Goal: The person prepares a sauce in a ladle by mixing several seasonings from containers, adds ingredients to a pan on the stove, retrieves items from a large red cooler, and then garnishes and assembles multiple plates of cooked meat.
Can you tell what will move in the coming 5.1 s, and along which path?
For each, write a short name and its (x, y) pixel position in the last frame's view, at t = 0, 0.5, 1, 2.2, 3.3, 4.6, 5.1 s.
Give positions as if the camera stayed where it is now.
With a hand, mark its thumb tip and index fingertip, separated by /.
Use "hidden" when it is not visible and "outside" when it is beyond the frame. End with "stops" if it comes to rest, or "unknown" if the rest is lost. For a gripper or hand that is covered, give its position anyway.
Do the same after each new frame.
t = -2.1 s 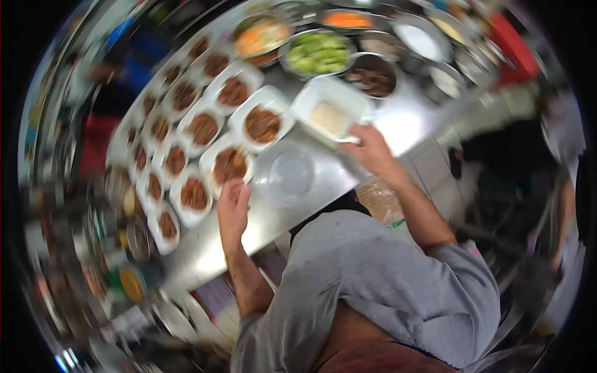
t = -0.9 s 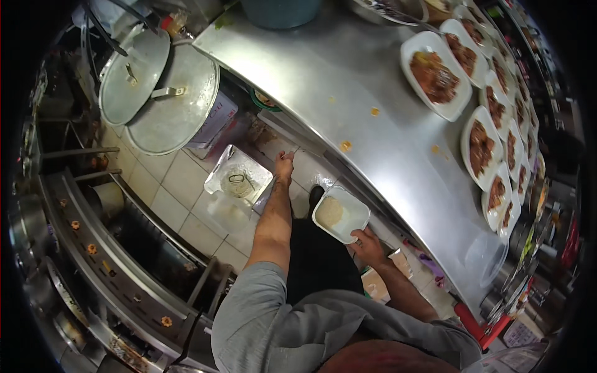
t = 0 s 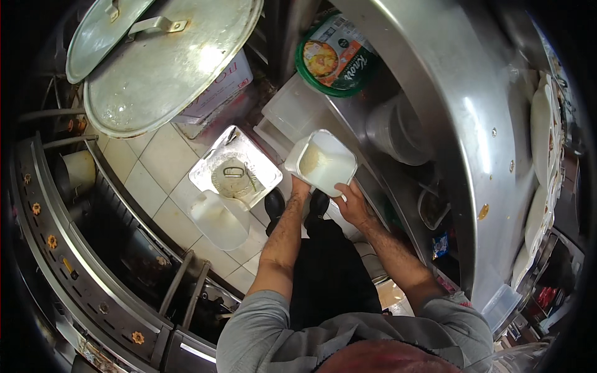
white plastic tub of sesame seeds: (323, 162) (282, 151) (296, 128) (276, 132) hidden hidden hidden
translucent plastic storage bin: (300, 117) (317, 127) (298, 150) (295, 145) hidden hidden hidden
left hand: (310, 164)/(305, 158) (307, 177)/(304, 170) (306, 186)/(291, 168) (297, 177)/(286, 170) (281, 206)/(275, 194) (487, 287)/(479, 279) (512, 277)/(505, 272)
right hand: (331, 195)/(334, 186) (294, 180)/(294, 171) (314, 159)/(311, 154) (323, 150)/(337, 133) (424, 313)/(429, 298) (496, 334)/(500, 326) (477, 309)/(479, 304)

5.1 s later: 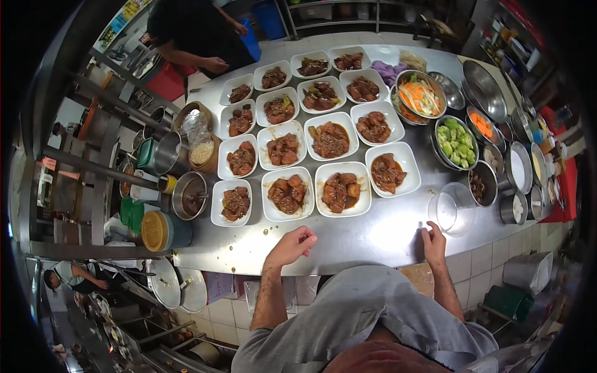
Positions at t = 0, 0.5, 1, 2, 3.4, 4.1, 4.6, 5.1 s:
white dish of meat with green peppers: (321, 95) (321, 95) (321, 95) (323, 95) (328, 126) (395, 235) (409, 234) (412, 234)
left hand: (315, 238)/(314, 240) (286, 191)/(285, 194) (295, 166)/(295, 166) (311, 109)/(308, 111) (302, 144)/(305, 143) (362, 244)/(364, 240) (375, 219)/(374, 224) (345, 138)/(345, 141)
right hand: (424, 232)/(427, 224) (428, 241)/(434, 236) (427, 238)/(435, 234) (427, 239)/(432, 236) (421, 237)/(430, 228) (422, 235)/(410, 225) (427, 246)/(423, 225) (429, 249)/(430, 227)

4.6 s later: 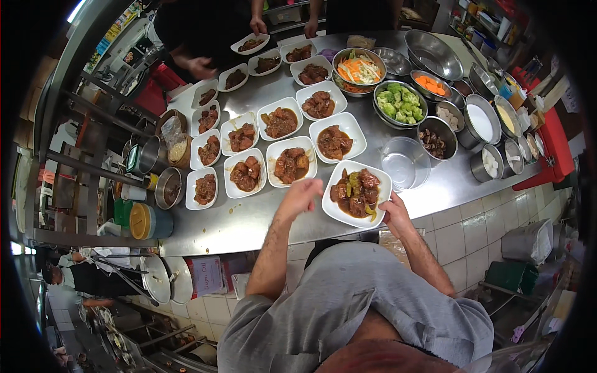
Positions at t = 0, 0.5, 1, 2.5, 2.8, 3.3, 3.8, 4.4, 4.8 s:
white dish of meat with green peppers: (356, 194) (359, 192) (360, 196) (350, 172) (350, 172) (350, 172) (350, 172) (360, 204) (407, 233)
white dish of braised meat: (320, 103) (320, 103) (320, 103) (248, 121) (195, 144) (174, 148) stops
white dish of saucy meat: (280, 120) (280, 120) (273, 104) (270, 97) stops
left hand: (321, 183)/(323, 189) (292, 118)/(294, 121) (283, 107)/(286, 109) (238, 142)/(241, 142) (194, 164)/(196, 163) (181, 157)/(182, 155) (241, 179)/(245, 181) (287, 172)/(289, 168) (320, 198)/(317, 190)
right hand: (382, 206)/(377, 187) (383, 208)/(384, 188) (384, 214)/(385, 196) (368, 188)/(367, 185) (353, 206)/(352, 208) (337, 199)/(336, 200) (367, 196)/(368, 197) (377, 220)/(376, 210) (417, 253)/(417, 239)

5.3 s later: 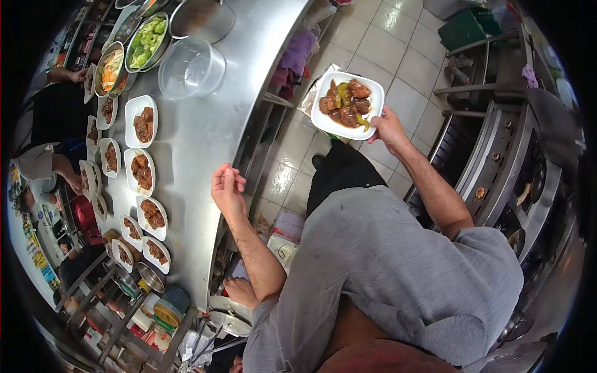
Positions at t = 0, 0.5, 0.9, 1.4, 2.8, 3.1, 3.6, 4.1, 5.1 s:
white dish of meat with green peppers: (347, 105) (307, 141) (263, 155) hidden hidden hidden hidden hidden hidden
left hand: (229, 170)/(229, 165) (267, 186)/(265, 185) (239, 193)/(241, 191) (221, 191)/(222, 185) (370, 79)/(365, 79) (403, 62)/(394, 60) (424, 20)/(423, 23) outside unknown
right hand: (370, 120)/(367, 109) (324, 145)/(323, 141) (279, 156)/(279, 152) (251, 160)/(253, 151) (468, 133)/(468, 130) (497, 166)/(498, 166) (487, 86)/(485, 86) (493, 11)/(489, 11) outside

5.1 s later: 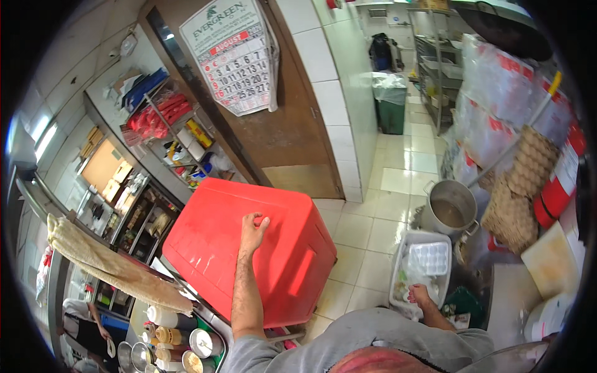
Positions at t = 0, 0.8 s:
left hand: (267, 220)/(259, 215) (236, 187)/(227, 189)
right hand: (409, 287)/(409, 288) (391, 251)/(393, 252)

